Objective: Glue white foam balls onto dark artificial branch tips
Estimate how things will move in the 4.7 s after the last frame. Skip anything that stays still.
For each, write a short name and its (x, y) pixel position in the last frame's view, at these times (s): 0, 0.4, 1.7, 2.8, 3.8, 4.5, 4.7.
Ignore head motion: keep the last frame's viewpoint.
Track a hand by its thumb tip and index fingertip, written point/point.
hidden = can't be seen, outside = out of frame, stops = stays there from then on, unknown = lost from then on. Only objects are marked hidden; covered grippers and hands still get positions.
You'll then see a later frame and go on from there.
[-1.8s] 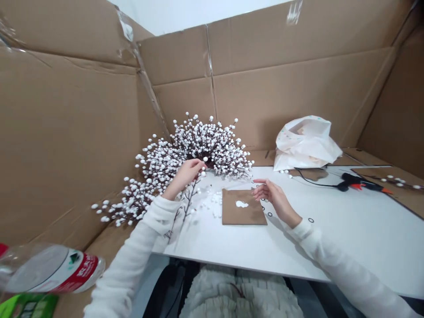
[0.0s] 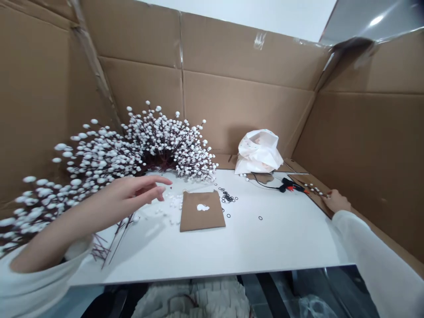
dark branch with white foam balls: (317, 190) hidden (207, 191) (205, 199) (202, 191) (200, 193) (200, 194)

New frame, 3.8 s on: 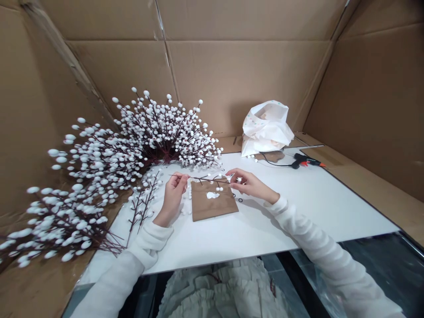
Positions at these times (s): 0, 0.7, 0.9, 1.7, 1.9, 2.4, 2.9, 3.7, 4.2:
dark branch with white foam balls: (206, 180) (205, 183) (205, 185) (204, 187) (204, 188) (204, 188) (201, 183) (196, 181) (195, 183)
left hand: (188, 174)/(187, 178) (183, 175)/(179, 184) (184, 176)/(180, 185) (185, 177)/(182, 184) (184, 177)/(182, 184) (184, 177)/(182, 184) (176, 172)/(173, 179) (168, 169)/(166, 178) (171, 168)/(169, 179)
right hand: (231, 185)/(227, 177) (231, 189)/(223, 186) (228, 190)/(224, 189) (226, 192)/(219, 193) (225, 193)/(217, 193) (224, 194)/(215, 193) (225, 183)/(219, 183) (227, 189)/(223, 190) (225, 192)/(224, 195)

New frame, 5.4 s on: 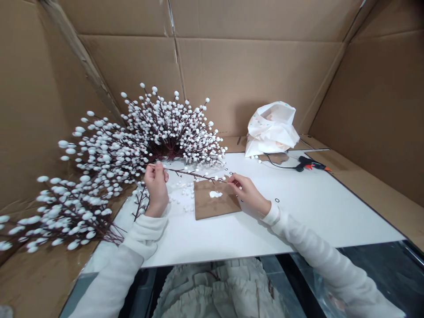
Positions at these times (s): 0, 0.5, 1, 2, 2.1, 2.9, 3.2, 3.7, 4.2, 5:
dark branch with white foam balls: (193, 174) (193, 174) (192, 172) (177, 177) (179, 176) (188, 169) (183, 155) (201, 159) (220, 163) (227, 170)
white foam ball: hidden hidden hidden hidden hidden hidden (262, 162) (254, 160) (222, 169) (233, 176)
left hand: (160, 160)/(159, 171) (163, 161)/(162, 171) (156, 159)/(156, 171) (147, 157)/(149, 169) (150, 157)/(151, 169) (147, 153)/(146, 160) (156, 160)/(156, 161) (175, 171)/(175, 171) (194, 179)/(192, 180) (203, 193)/(205, 192)
right hand: (230, 185)/(229, 187) (232, 185)/(231, 188) (233, 178)/(238, 186) (230, 189)/(219, 190) (230, 189)/(220, 189) (276, 158)/(270, 157) (262, 165)/(259, 158) (252, 162)/(251, 161) (223, 175)/(215, 169) (226, 179)/(222, 177)

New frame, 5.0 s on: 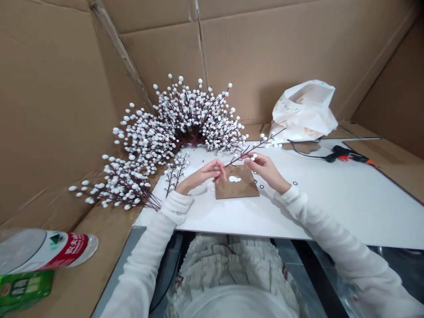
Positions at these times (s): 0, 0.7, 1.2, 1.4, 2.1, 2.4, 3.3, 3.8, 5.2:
dark branch with white foam balls: (246, 153) (240, 131) (240, 141) (239, 141) (241, 143) (241, 144) (243, 142) (229, 132) (235, 152)
white foam ball: (252, 159) (246, 151) (242, 155) (243, 156) (243, 158) (242, 158) (240, 158) hidden hidden
left hand: (223, 172)/(224, 172) (231, 148)/(230, 154) (234, 157)/(233, 163) (234, 157)/(233, 163) (236, 159)/(234, 164) (235, 160)/(234, 165) (233, 158)/(234, 163) (223, 151)/(227, 155) (236, 155)/(238, 158)
right hand: (245, 161)/(241, 160) (247, 151)/(246, 152) (245, 157)/(243, 154) (246, 156)/(242, 156) (245, 158)/(244, 160) (244, 158)/(242, 160) (245, 156)/(241, 155) (274, 144)/(273, 142) (248, 148)/(249, 151)

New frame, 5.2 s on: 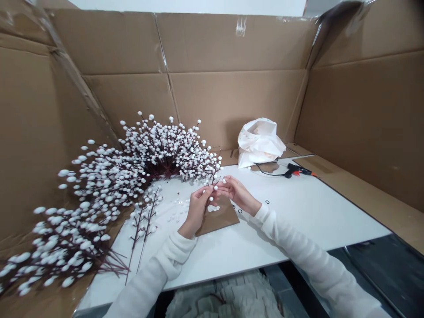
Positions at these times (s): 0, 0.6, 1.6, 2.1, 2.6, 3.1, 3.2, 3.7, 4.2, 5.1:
dark branch with white foam balls: (213, 184) (212, 186) (213, 184) (215, 184) (214, 184) (214, 184) (214, 184) (214, 184) (205, 186) (203, 203)
left hand: (214, 187)/(216, 189) (215, 188)/(214, 194) (216, 189)/(214, 195) (217, 190)/(216, 194) (216, 188)/(214, 192) (217, 188)/(215, 192) (218, 188)/(215, 192) (218, 188)/(215, 192) (210, 181)/(208, 181) (197, 179)/(211, 186)
right hand: (224, 179)/(225, 181) (224, 181)/(224, 185) (222, 186)/(224, 188) (222, 188)/(225, 189) (221, 188)/(223, 189) (221, 188)/(222, 189) (221, 187)/(223, 189) (221, 187)/(223, 188) (239, 171)/(237, 170) (241, 167)/(239, 169)

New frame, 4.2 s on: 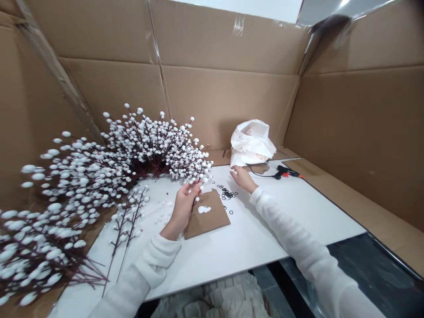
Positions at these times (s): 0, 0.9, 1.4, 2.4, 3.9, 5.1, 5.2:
dark branch with white foam balls: (196, 187) (194, 206) (199, 219) (203, 226) (204, 227) (206, 226) (209, 225)
white foam ball: hidden (232, 170) (225, 177) (216, 189) (213, 194) stops
left hand: (202, 183)/(200, 182) (188, 180)/(203, 188) (200, 191)/(206, 187) (210, 193)/(209, 196) (213, 194)/(210, 200) stops
right hand: (231, 172)/(229, 171) (233, 168)/(232, 170) (226, 175)/(224, 179) (217, 188)/(218, 191) (214, 195)/(216, 196) stops

